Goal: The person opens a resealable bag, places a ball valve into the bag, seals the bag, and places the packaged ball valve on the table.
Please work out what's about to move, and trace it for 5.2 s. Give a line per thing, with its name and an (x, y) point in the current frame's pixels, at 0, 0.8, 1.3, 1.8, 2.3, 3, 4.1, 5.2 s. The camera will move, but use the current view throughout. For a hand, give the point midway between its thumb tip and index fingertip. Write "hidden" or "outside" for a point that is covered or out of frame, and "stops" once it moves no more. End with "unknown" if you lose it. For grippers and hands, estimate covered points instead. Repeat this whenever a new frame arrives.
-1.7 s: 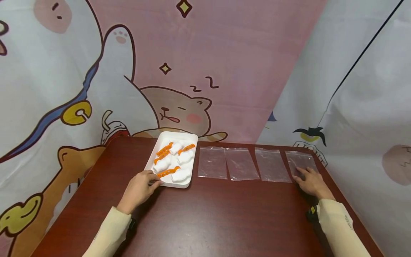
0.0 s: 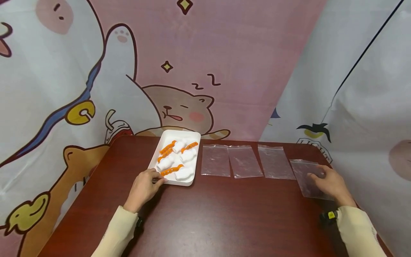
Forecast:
clear resealable plastic bag: (311, 178) (309, 177) (308, 178) (308, 178) (309, 179) (310, 176) (295, 163) (255, 165)
right hand: (319, 170) (321, 168) (321, 168) (323, 169) (323, 169) (325, 160) (313, 143) (266, 146)

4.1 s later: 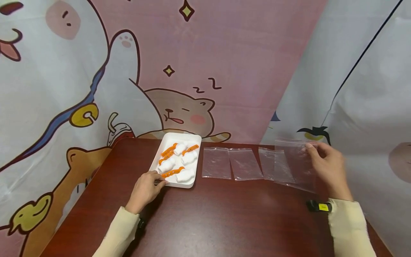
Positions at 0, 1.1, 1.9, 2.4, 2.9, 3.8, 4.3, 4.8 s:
clear resealable plastic bag: (295, 166) (255, 167) (228, 176) (227, 178) (231, 182) (225, 177) (219, 173) (215, 176)
left hand: (170, 184) (176, 180) (208, 161) (223, 163) (223, 170) (220, 171) (218, 172) (221, 177)
right hand: (312, 145) (266, 148) (234, 158) (230, 161) (231, 165) (236, 154) (219, 169) (221, 173)

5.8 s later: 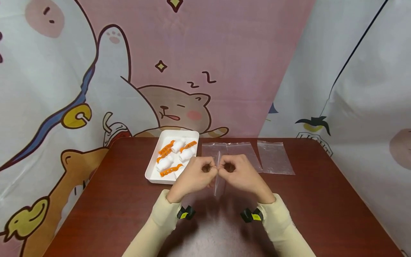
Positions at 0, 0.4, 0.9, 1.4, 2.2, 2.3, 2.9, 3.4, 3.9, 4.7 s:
clear resealable plastic bag: (217, 176) (216, 174) (215, 173) (216, 172) (217, 177) (218, 176) (221, 172) (221, 171) (219, 172) (228, 173)
left hand: (219, 174) (216, 172) (213, 171) (204, 169) (203, 174) (204, 174) (212, 174) (205, 171) (205, 168) (200, 158)
right hand: (225, 172) (229, 171) (230, 172) (238, 170) (235, 168) (235, 167) (232, 163) (234, 164) (232, 161) (238, 155)

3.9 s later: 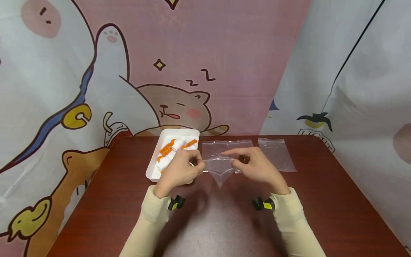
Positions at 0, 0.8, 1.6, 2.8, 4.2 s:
clear resealable plastic bag: (219, 170) (229, 172) stops
white ball valve with orange handle: hidden (184, 171) (185, 169) (184, 161) (196, 137)
left hand: (205, 167) (200, 157) (190, 169) (191, 163) (204, 136)
right hand: (232, 158) (238, 152) stops

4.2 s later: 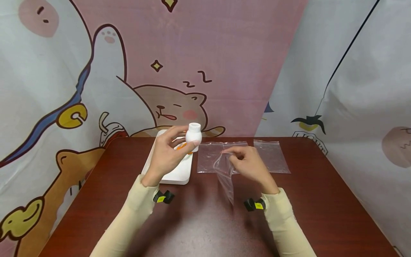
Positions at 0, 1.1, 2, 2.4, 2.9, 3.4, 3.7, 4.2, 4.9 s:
clear resealable plastic bag: (225, 175) (221, 180) (223, 183) (224, 181) (223, 180) (223, 179) (222, 176) (217, 176) (208, 170)
white ball valve with orange handle: (192, 138) (214, 148) (223, 161) (221, 164) (221, 168) (221, 169) (222, 179) (217, 182) (205, 174)
left hand: (199, 136) (221, 147) (229, 166) (228, 168) (228, 172) (227, 172) (225, 169) (216, 158) (206, 157)
right hand: (232, 155) (227, 158) (225, 159) (226, 156) (226, 156) (225, 156) (225, 158) (221, 164) (225, 176)

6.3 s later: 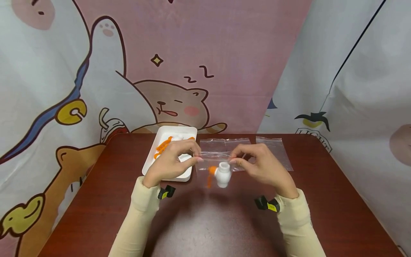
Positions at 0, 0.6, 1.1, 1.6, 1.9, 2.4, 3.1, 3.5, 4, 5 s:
white ball valve with orange handle: (222, 174) (222, 173) (223, 171) (225, 170) (224, 171) (221, 171) (212, 177) stops
left hand: (205, 162) (204, 157) (206, 152) (206, 155) (206, 155) (205, 156) (217, 158) stops
right hand: (235, 163) (236, 160) (236, 157) (237, 157) (237, 158) (236, 158) (221, 160) stops

